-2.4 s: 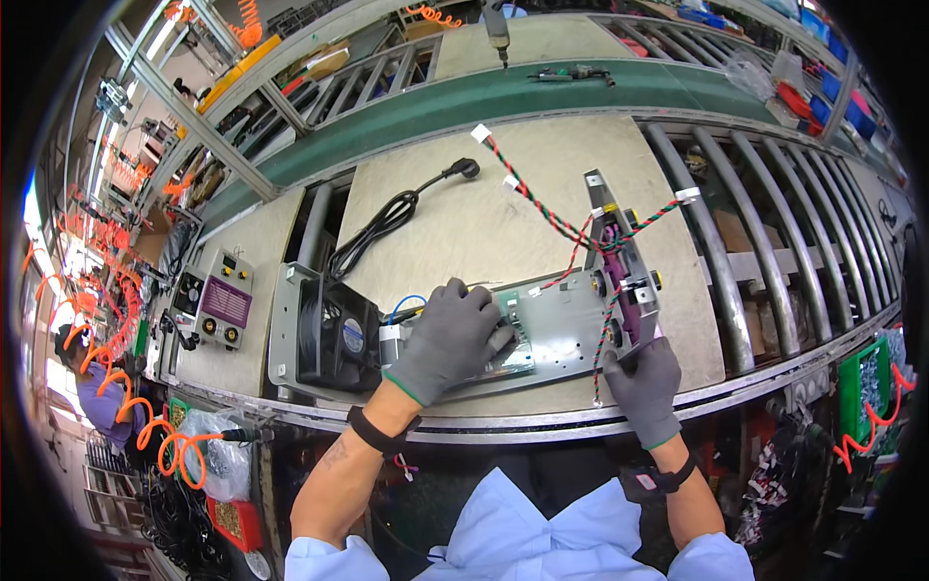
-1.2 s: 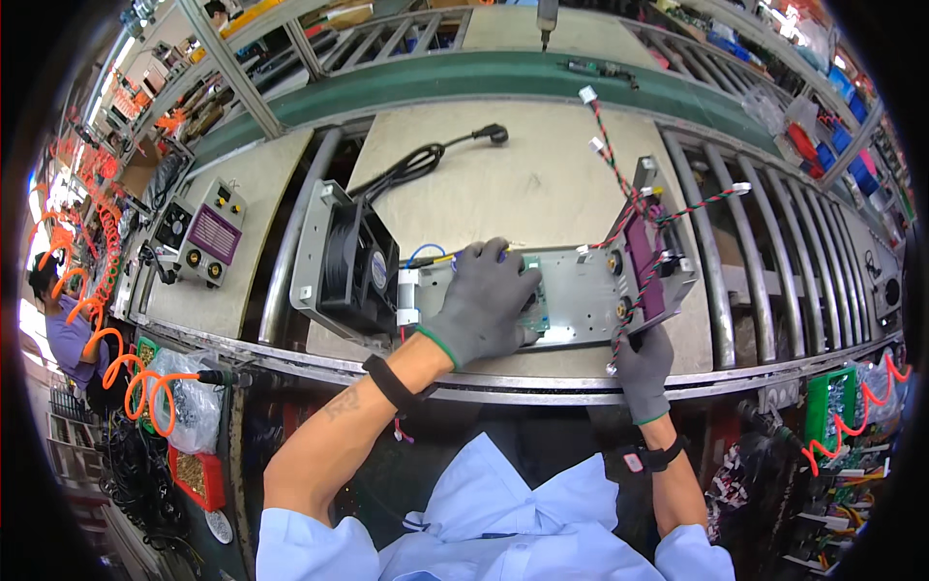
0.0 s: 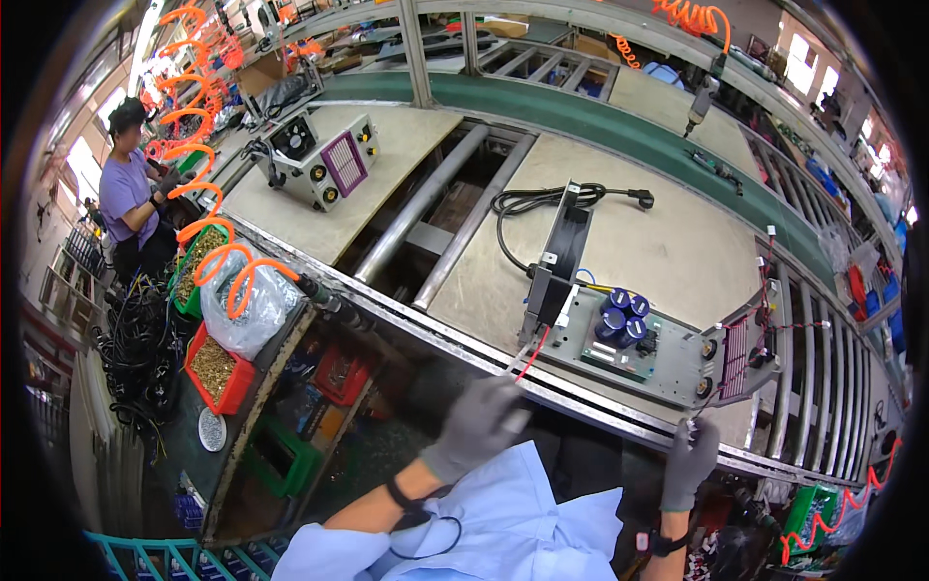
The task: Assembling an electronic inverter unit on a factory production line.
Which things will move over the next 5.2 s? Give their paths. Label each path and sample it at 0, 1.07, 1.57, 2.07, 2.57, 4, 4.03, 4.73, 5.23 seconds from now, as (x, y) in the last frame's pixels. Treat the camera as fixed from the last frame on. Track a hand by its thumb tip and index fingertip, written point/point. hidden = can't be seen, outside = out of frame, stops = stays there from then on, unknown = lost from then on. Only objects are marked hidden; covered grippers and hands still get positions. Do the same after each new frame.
pneumatic screwdriver with orange coiled hose: (701, 102) (701, 102) (701, 102) (701, 102) (707, 94) (691, 309) (687, 311) (665, 338) (688, 370)
small round dish of silver screws: (212, 430) (212, 430) (212, 430) (212, 430) (212, 430) (212, 430) (209, 433) (276, 424) (601, 396)
left hand: (521, 413)/(519, 390) (324, 349)/(312, 339) (317, 389)/(311, 377) (337, 344)/(333, 330) (465, 316)/(461, 299) (230, 427)/(206, 425) (233, 427)/(211, 424) (295, 431)/(252, 406) (600, 420)/(601, 363)
right hand: (684, 424)/(699, 416) (678, 518)/(673, 471) (766, 485)/(775, 470) (793, 524)/(791, 521) (707, 69)/(723, 85) (664, 339)/(668, 310) (659, 335)/(662, 306) (651, 344)/(664, 330) (669, 364)/(683, 348)

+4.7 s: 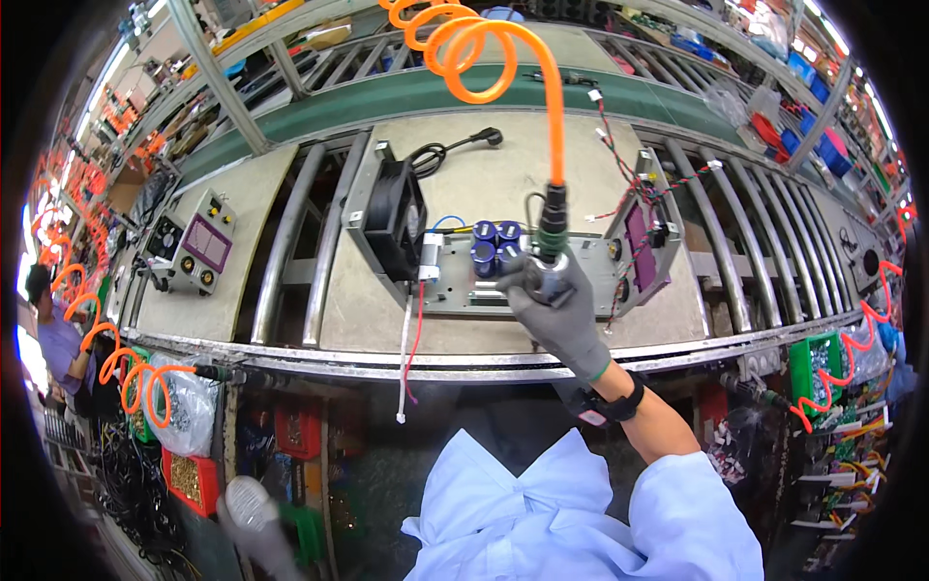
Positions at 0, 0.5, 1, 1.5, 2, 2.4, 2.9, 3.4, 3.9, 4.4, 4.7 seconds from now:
pneumatic screwdriver with orange coiled hose: (549, 269) (590, 289) (607, 323) (600, 306) (558, 292) (556, 268) (584, 207) (590, 205) (588, 134) hidden hidden
small round dish of silver screws: (248, 503) (502, 357) (509, 367) (505, 360) (507, 363) (506, 361) stops
left hand: (265, 502)/(222, 496) (516, 378)/(486, 323) (526, 389)/(498, 347) (525, 383)/(499, 339) (525, 384)/(495, 340) (527, 384)/(495, 339) (527, 386)/(501, 341) (522, 385)/(497, 341) (582, 473)/(576, 418) (646, 567)/(644, 566) (703, 433)/(696, 451)
right hand: (514, 287)/(522, 266) (547, 298)/(553, 276) (547, 322)/(557, 300) (530, 314)/(541, 282) (502, 309)/(506, 279) (504, 286)/(506, 261) (541, 227)/(542, 216) (547, 233)/(553, 218) (566, 194)/(569, 184) (631, 238)/(625, 227) (643, 254)/(633, 237)

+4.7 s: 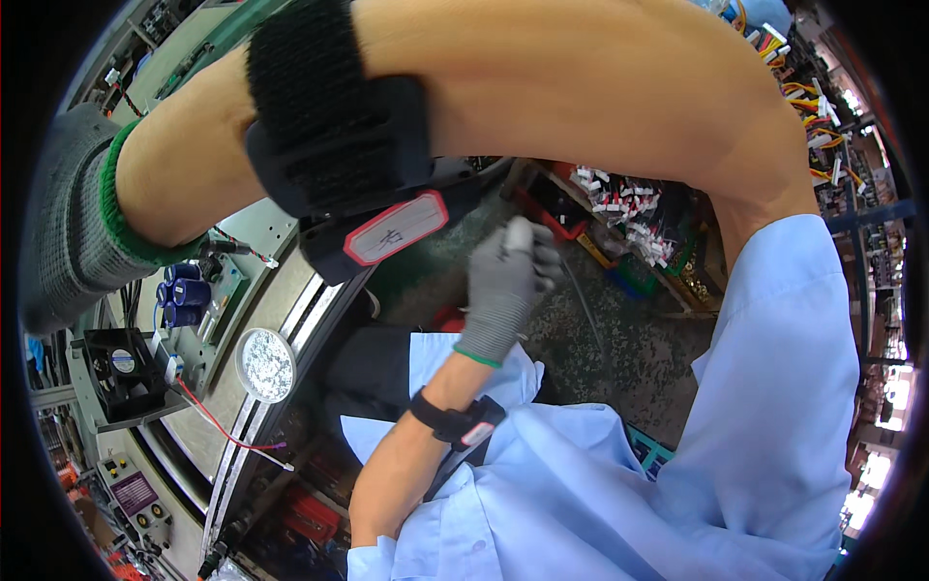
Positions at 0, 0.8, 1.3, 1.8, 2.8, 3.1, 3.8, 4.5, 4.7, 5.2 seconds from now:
pneumatic screwdriver with orange coiled hose: hidden hidden (146, 285) (171, 304) (179, 333) (137, 313) (122, 304) (126, 310) (127, 309) (156, 315)
small round dish of silver screws: (266, 365) (266, 365) (266, 365) (267, 369) (300, 349) (297, 341) (296, 342) stops
left hand: (528, 217)/(548, 238) (495, 263)/(497, 249) (113, 438)/(119, 420) (257, 397)/(222, 383) (310, 369)/(258, 364) (312, 368)/(256, 360) (312, 365)/(252, 356) stops

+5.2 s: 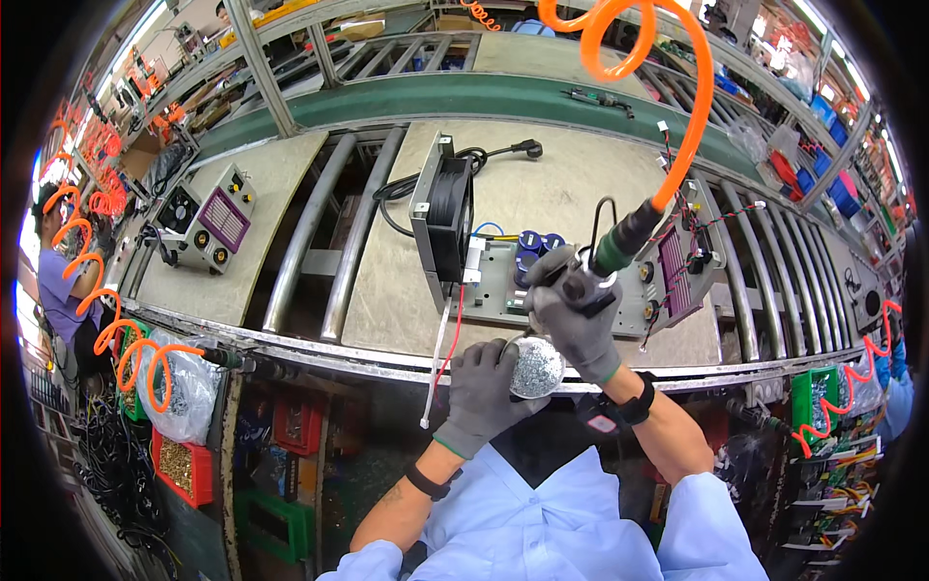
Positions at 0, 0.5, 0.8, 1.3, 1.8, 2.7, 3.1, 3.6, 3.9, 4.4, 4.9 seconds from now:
pneumatic screwdriver with orange coiled hose: (589, 280) (564, 282) (639, 180) (633, 171) (634, 248) (588, 237) (556, 137) (535, 156) (591, 115) (662, 43) (574, 30)
small round dish of silver screws: (533, 367) (532, 368) (533, 367) (533, 365) (533, 364) (532, 365) (532, 364) (534, 364) (534, 365) (535, 363) (500, 386)
right hand: (535, 291)/(542, 277) (526, 298)/(532, 290) (594, 197)/(604, 194) (601, 182)/(611, 177) (573, 261)/(581, 253) (538, 263)/(545, 243) (524, 155)/(528, 140) (511, 172)/(518, 167) (549, 149)/(552, 129) (645, 38)/(644, 35) (558, 29)/(562, 27)

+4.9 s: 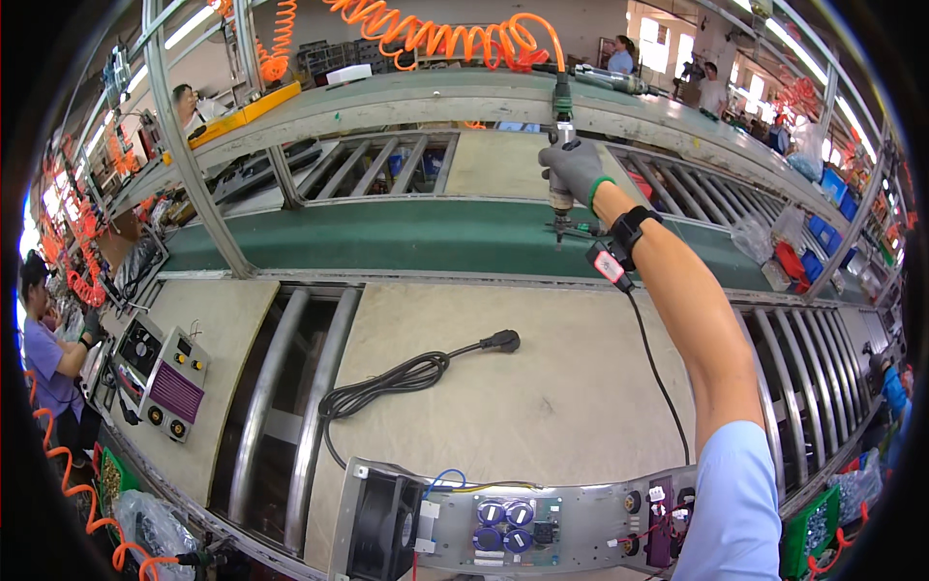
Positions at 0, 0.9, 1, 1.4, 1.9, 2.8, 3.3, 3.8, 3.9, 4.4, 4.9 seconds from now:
pneumatic screwdriver with orange coiled hose: (563, 157) (548, 173) stops
yellow wire: (491, 485) (491, 485) (488, 487) (479, 494) (467, 503) (493, 552) (481, 558) (491, 544) (508, 520) (484, 472) (511, 507)
left hand: outside/(477, 578) outside outside unknown
right hand: (542, 157)/(547, 151) (462, 520)/(475, 493) (475, 475)/(492, 460) (489, 440)/(498, 433) (493, 522)/(511, 508) (511, 556)/(501, 561) outside outside outside/(506, 576) outside (526, 555)/(521, 547)

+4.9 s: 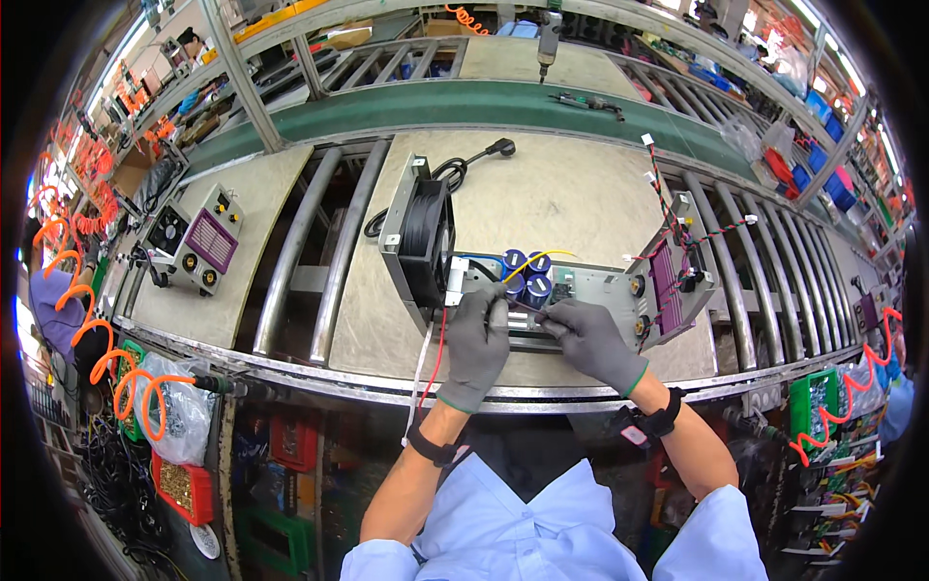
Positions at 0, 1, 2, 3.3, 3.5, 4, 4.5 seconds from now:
yellow wire: (533, 260) (532, 287) (539, 291) (496, 278) (490, 278) (480, 272) (479, 276)
left hand: (500, 301)/(497, 296) (491, 317)/(493, 304) (500, 320)/(503, 302) (491, 334)/(493, 303) (484, 330)/(487, 297) (479, 323)/(472, 304) (475, 328)/(473, 311)
right hand: (548, 328)/(543, 320) (544, 328)/(540, 319) (541, 327)/(546, 320) (490, 247)/(496, 241) (483, 247)/(493, 243) (464, 248)/(472, 250) (472, 250)/(480, 242)

